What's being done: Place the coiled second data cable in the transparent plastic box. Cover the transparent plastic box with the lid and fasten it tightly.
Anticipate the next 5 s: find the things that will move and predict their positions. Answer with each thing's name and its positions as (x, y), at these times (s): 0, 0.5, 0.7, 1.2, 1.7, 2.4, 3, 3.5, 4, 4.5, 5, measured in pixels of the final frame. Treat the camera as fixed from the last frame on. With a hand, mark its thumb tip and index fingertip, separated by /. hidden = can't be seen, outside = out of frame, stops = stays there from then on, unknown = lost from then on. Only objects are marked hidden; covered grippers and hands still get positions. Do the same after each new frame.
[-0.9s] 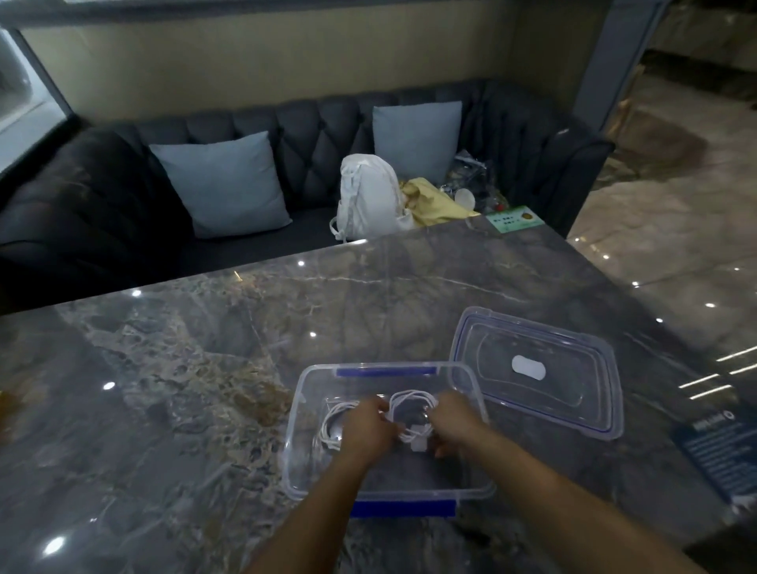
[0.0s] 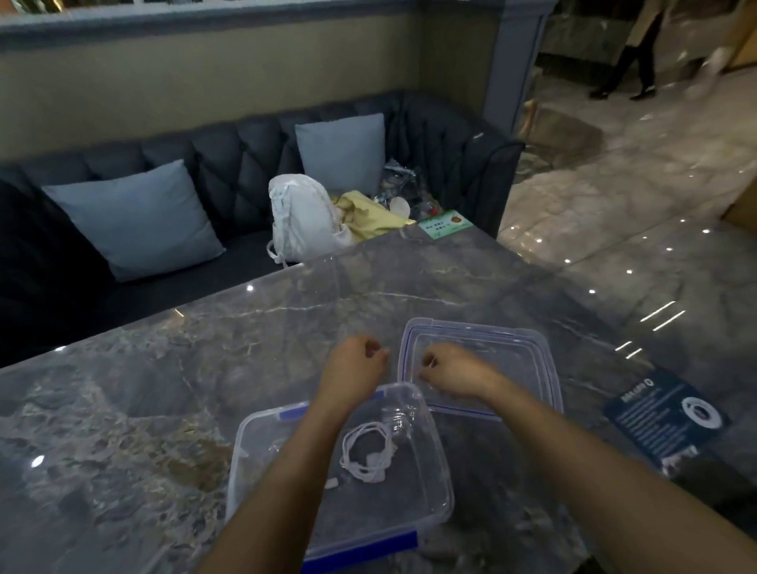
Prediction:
clear plastic lid with blue label: (483, 368) (479, 370) (479, 371) (473, 318) (401, 335) (337, 457) (338, 464) (338, 444) stops
transparent plastic box with blue latches: (341, 478) (341, 478) (341, 478) (341, 478) (341, 478) (341, 478) (341, 478) (347, 456) (352, 460) (350, 460) (342, 455)
left hand: (384, 345)/(383, 351) (425, 354)/(408, 349) (441, 361)/(415, 353) (406, 293)/(426, 293) (331, 325)/(328, 304) (256, 465)/(259, 444) (253, 466)/(245, 428) (280, 438)/(272, 441) (307, 412)/(283, 417) (294, 418)/(296, 393) (389, 526)/(384, 472)
right hand: (420, 370)/(430, 382) (526, 363)/(536, 373) (515, 363)/(537, 358) (552, 291)/(535, 294) (457, 325)/(460, 312) (389, 422)/(402, 401) (395, 428)/(403, 407) (384, 416)/(393, 368) (356, 372)/(376, 373) (360, 375)/(352, 371) (357, 370)/(349, 361)

